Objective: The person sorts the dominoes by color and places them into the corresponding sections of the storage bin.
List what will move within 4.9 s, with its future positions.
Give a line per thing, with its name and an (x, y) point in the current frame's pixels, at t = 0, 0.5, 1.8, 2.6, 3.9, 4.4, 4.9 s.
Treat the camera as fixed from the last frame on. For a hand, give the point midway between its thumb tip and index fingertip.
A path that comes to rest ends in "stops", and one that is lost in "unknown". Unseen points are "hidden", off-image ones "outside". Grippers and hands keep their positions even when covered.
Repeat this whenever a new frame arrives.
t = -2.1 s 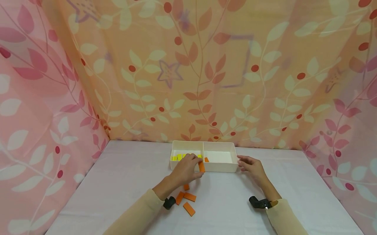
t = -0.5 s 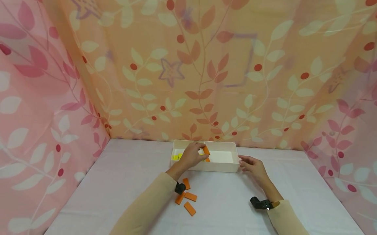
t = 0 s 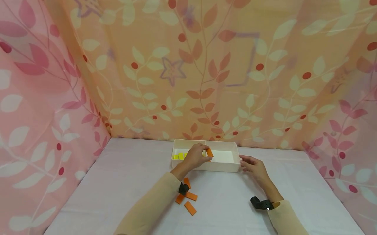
left hand: (210, 155) (212, 155) (213, 151) (199, 147) (192, 162) (192, 170) (192, 176)

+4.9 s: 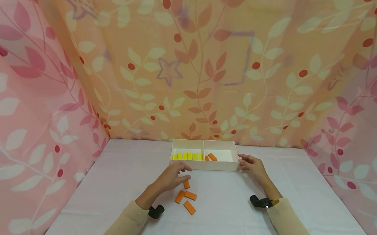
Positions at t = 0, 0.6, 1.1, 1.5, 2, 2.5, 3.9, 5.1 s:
orange domino: (186, 184) (186, 184) (186, 184) (186, 183) (187, 183) (187, 183) (187, 184) (191, 178)
left hand: (190, 176) (189, 180) (188, 184) (187, 185) (186, 186) (186, 187) (185, 187) (191, 181)

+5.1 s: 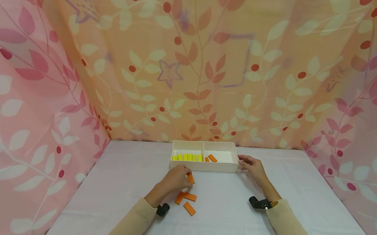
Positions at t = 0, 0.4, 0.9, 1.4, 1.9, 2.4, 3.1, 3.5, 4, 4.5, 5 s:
orange domino: (191, 178) (195, 173) (199, 169) (201, 162) (206, 157) (213, 155) (217, 152) (218, 152) (220, 155) (218, 159) (218, 159)
left hand: (191, 182) (194, 176) (199, 171) (202, 164) (207, 159) (214, 156) (218, 153) (218, 155) (218, 157) (218, 151) (214, 152)

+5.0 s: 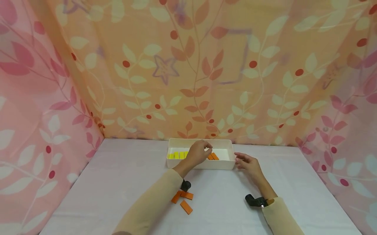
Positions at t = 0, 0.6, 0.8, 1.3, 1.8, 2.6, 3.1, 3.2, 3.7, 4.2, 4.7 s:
left hand: (211, 150) (206, 161) (204, 165) (199, 177) (191, 186) (181, 198) (178, 201) stops

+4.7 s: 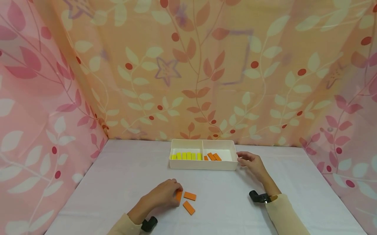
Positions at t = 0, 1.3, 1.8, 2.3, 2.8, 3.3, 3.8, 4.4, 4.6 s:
orange domino: (178, 196) (180, 191) (181, 189) (183, 185) (184, 180) (190, 172) (192, 167) (197, 161) (199, 159)
left hand: (180, 201) (181, 195) (182, 193) (184, 189) (186, 183) (191, 175) (195, 169) (199, 163) (201, 161)

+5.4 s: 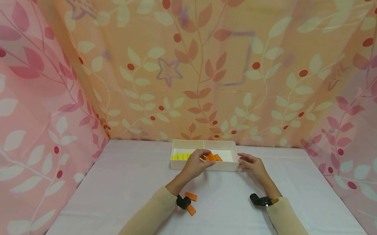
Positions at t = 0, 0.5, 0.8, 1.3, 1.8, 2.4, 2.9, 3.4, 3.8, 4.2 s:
orange domino: (210, 157) (215, 153) (216, 153) (219, 154) (222, 154) (226, 158) (229, 160) stops
left hand: (213, 158) (217, 155) (219, 154) (222, 155) (222, 158) (225, 157) (221, 154) (217, 161) (211, 167) (205, 177)

